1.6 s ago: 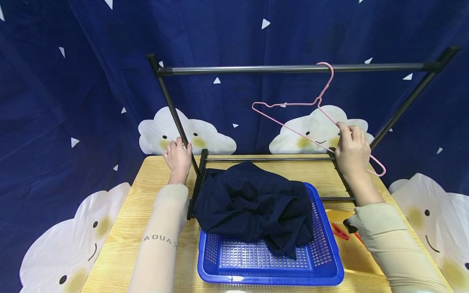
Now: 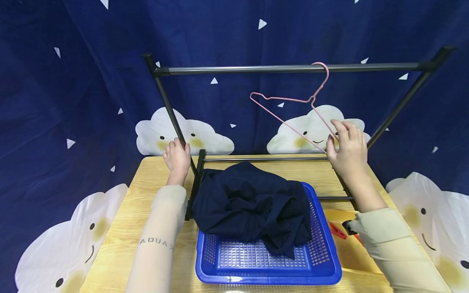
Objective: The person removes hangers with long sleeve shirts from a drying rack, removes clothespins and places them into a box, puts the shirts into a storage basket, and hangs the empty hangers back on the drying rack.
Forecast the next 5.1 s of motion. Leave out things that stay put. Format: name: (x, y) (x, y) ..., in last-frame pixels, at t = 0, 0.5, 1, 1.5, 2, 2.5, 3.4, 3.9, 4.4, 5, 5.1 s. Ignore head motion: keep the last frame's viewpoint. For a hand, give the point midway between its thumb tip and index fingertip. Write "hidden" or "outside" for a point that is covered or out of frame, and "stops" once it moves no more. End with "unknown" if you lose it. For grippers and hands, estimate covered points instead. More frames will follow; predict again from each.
navy long sleeve shirt: (252, 207) (252, 207) (252, 207) (252, 207) (253, 208) (254, 208) (254, 207) (256, 202) (260, 198) (264, 197) (265, 197)
left hand: (186, 142) (191, 145) (215, 160) (221, 172) (221, 177) (222, 180) (223, 176) (222, 164) (230, 156) (242, 157) (243, 159)
right hand: (334, 128) (303, 145) (282, 165) (278, 177) (280, 183) (283, 183) (287, 183) (290, 178) (295, 167) (304, 167) (305, 169)

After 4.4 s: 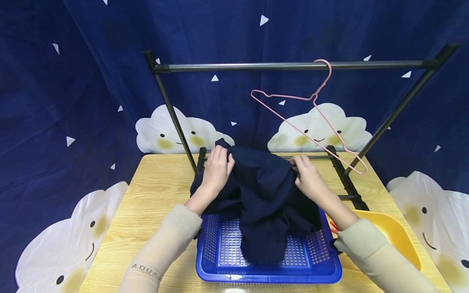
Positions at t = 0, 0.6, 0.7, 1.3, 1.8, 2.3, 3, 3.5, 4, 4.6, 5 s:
navy long sleeve shirt: (261, 197) (265, 196) (266, 196) (270, 204) (269, 210) (268, 212) (265, 213) stops
left hand: (231, 154) (243, 155) (244, 157) (250, 177) (252, 194) (254, 199) (258, 204) (254, 215) (247, 221) stops
right hand: (297, 166) (306, 165) (307, 167) (308, 190) (300, 207) (295, 211) (285, 211) (282, 215) (283, 219) (287, 229) (286, 225)

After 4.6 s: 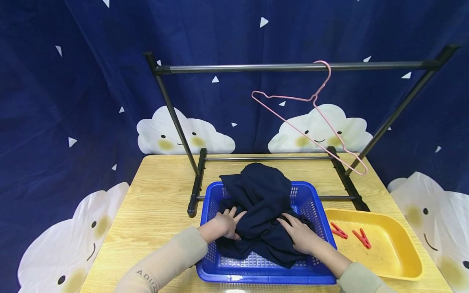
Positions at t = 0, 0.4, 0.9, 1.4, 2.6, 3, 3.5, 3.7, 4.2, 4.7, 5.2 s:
left hand: (246, 225) (246, 223) (243, 203) (249, 180) (249, 181) (248, 182) (248, 181) (248, 181) (248, 195) (251, 209) (255, 213)
right hand: (287, 229) (286, 226) (289, 203) (281, 179) (271, 182) (272, 182) (271, 183) (272, 186) (279, 205) (281, 221) (282, 220)

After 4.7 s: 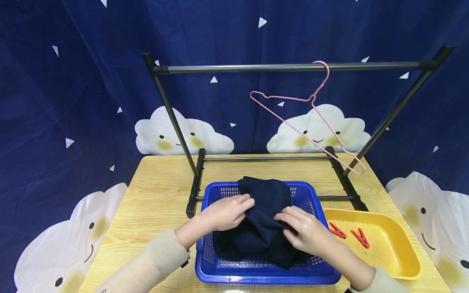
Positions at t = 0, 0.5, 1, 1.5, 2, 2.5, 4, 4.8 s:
left hand: (250, 209) (254, 213) (254, 216) (250, 223) unknown
right hand: (280, 222) (281, 220) (278, 217) (274, 221) (273, 224) (275, 216) (272, 183) (276, 193)

